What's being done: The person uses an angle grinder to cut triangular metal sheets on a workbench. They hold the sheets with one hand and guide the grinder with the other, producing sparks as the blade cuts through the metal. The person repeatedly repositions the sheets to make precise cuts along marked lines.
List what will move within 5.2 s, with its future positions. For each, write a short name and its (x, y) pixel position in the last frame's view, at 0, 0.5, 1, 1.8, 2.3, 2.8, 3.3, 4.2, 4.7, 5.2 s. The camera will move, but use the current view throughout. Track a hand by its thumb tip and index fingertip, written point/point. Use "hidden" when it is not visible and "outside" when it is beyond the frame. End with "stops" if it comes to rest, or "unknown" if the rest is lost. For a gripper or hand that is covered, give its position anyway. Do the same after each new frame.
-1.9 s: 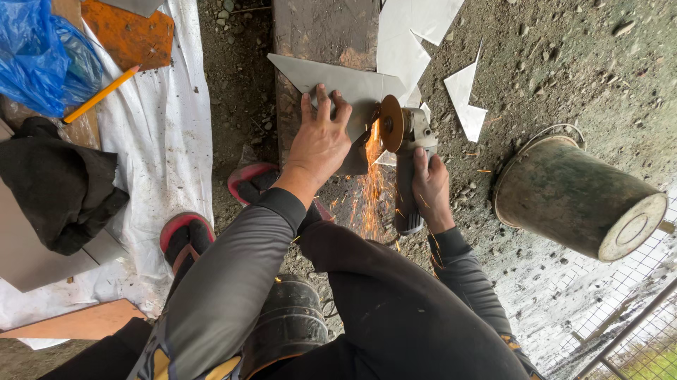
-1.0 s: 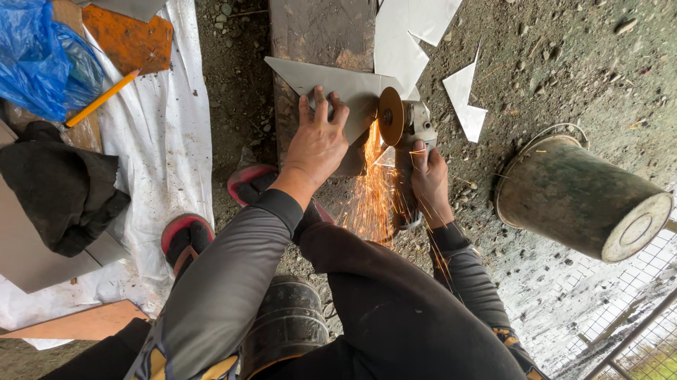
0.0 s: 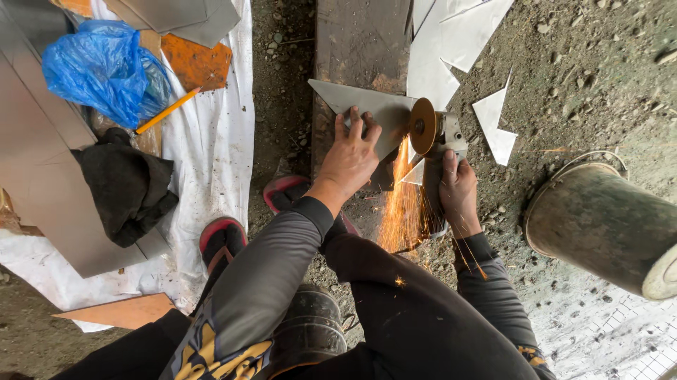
angle grinder: (438, 146) (438, 142) (438, 140) (438, 138) (439, 137) (439, 136) (441, 134) (438, 151) (452, 185) (443, 196)
small kite-shaped metal sheet: (372, 113) (371, 110) (371, 110) (370, 110) (371, 110) (371, 110) (372, 109) (371, 114) (380, 122) (387, 129)
left hand: (363, 155)/(359, 144) (362, 154)/(355, 145) (364, 153)/(357, 142) (365, 151)/(359, 138) (363, 154)/(357, 142) (366, 154)/(360, 140) (364, 153)/(360, 138) (366, 152)/(361, 140) (382, 154)/(390, 91) (380, 160)/(386, 109)
right hand: (449, 153)/(442, 161) (451, 150)/(441, 158) (451, 146)/(442, 158) (450, 144)/(441, 156) (451, 141)/(441, 151) (451, 141)/(444, 157) (453, 139)/(441, 149) (452, 155)/(438, 168) (471, 190)/(447, 192) (462, 202)/(442, 205)

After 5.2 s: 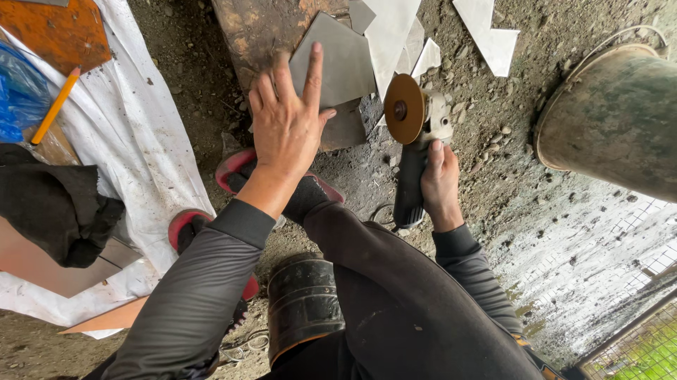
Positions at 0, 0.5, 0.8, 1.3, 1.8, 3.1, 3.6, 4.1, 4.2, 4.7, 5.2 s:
angle grinder: (418, 137) (403, 144) (401, 143) (399, 162) (400, 161) (403, 126) (403, 122) (401, 114) (401, 113) (401, 106) (401, 95)
small kite-shaped metal sheet: (326, 72) (320, 72) (318, 74) (318, 72) (318, 61) (313, 64) (310, 68) stops
left hand: (330, 112)/(312, 47) (311, 108)/(321, 72) (311, 110)/(321, 76) (312, 110)/(322, 75) (313, 100)/(321, 60) (321, 98)/(317, 62) (322, 104)/(316, 85) stops
right hand: (438, 144)/(420, 147) (418, 149)/(413, 155) (415, 149)/(410, 151) (415, 168)/(408, 177) (417, 169)/(409, 172) (416, 132)/(413, 138) (416, 128)/(415, 137) (415, 121)/(413, 134) (416, 121)/(412, 130) (415, 112)/(411, 121) (416, 101)/(410, 113)

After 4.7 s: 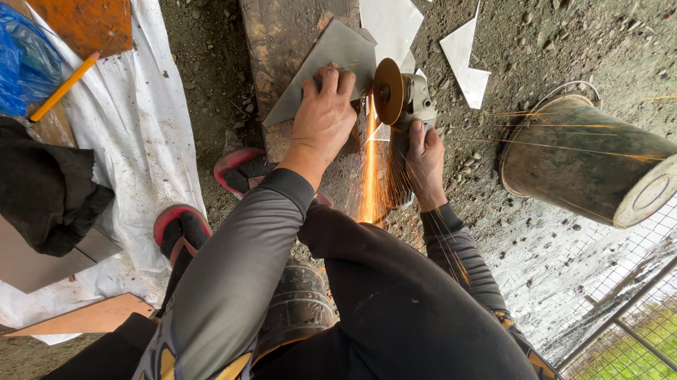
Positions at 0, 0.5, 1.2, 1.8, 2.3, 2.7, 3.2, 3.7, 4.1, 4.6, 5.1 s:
angle grinder: (404, 118) (405, 108) (407, 97) (406, 90) (407, 86) (406, 100) (404, 127) stops
right hand: (418, 123)/(410, 133) (420, 113)/(410, 126) (421, 103)/(410, 113) (421, 95)/(410, 112) (422, 91)/(409, 105) (420, 104)/(412, 123) (417, 133)/(413, 152) stops

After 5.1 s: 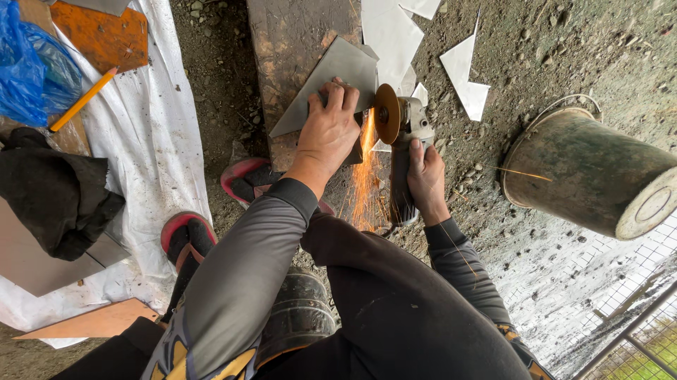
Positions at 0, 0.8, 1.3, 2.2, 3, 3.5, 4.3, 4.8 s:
angle grinder: (404, 136) (403, 134) (403, 129) (404, 124) (405, 114) (405, 106) (399, 109) (396, 111)
right hand: (417, 142)/(413, 157) (415, 138)/(410, 149) (416, 137)/(410, 147) (416, 129)/(408, 137) (416, 121)/(408, 129) (417, 116)/(406, 129) (411, 114)/(407, 132) (410, 117)/(405, 129)

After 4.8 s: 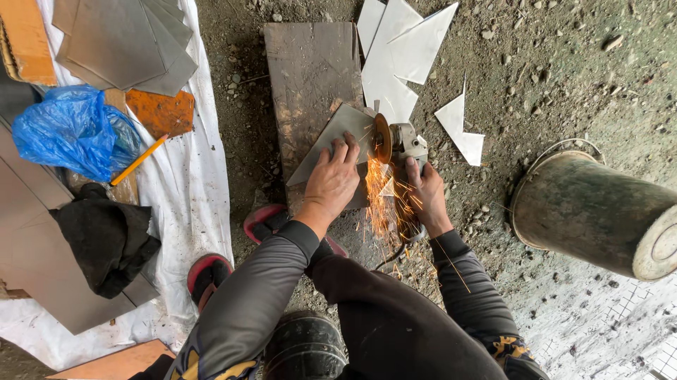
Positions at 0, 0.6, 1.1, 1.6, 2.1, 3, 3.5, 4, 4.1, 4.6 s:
angle grinder: (400, 157) (421, 195) (429, 206) (428, 219) (425, 221) (419, 225) (422, 226) stops
small kite-shaped metal sheet: (337, 139) (334, 149) (355, 150) (331, 153) (279, 149) (181, 54) stops
large notched metal sheet: (387, 65) (387, 65) (387, 65) (387, 65) (387, 65) (387, 65) (405, 93) (415, 94) (416, 91) (297, 120)
left hand: (348, 169)/(342, 152) (309, 215)/(303, 211) (285, 185)/(286, 189) (271, 173)/(271, 171) (238, 156)/(241, 153) (374, 74)/(375, 59) (394, 80)/(398, 69) (413, 75)/(400, 76) (417, 77)/(404, 80) (295, 134)/(294, 133)
right hand: (411, 162)/(410, 173) (442, 195)/(417, 200) (452, 208)/(426, 210) (451, 222)/(428, 223) (447, 223)/(427, 225) (440, 232)/(413, 234) (443, 230)/(416, 231) (443, 236)/(416, 234) stops

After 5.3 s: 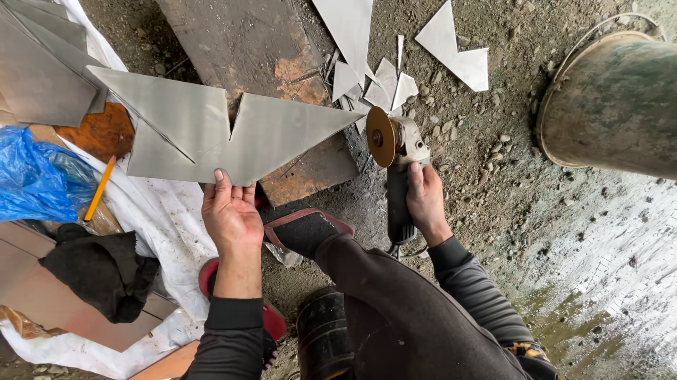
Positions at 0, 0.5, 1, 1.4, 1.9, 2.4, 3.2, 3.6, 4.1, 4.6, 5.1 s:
angle grinder: (400, 160) (399, 157) (397, 155) (398, 150) (398, 149) (397, 157) (434, 176) (416, 181) (413, 184) (411, 185) (407, 178)
large notched metal sheet: (215, 139) (214, 140) (213, 144) (213, 144) (216, 148) (220, 149) (294, 111) (294, 113) (314, 107) stops
left hand: (217, 173)/(219, 163) (216, 174)/(219, 166) (219, 177)/(222, 171) (219, 176)/(225, 171) (222, 178)/(228, 173) (226, 178)/(232, 171) (294, 138)/(309, 146) (264, 141)/(222, 124) (271, 115)/(239, 109) (275, 100)/(241, 101) (274, 100)/(241, 102)
right hand: (415, 164)/(405, 170) (412, 160)/(406, 170) (411, 158)/(406, 171) (411, 155)/(406, 167) (413, 153)/(408, 167) (411, 158)/(407, 171) (455, 181)/(434, 179) (434, 188)/(422, 184) (431, 189)/(421, 184) (423, 191)/(422, 185) (418, 183)/(419, 176)

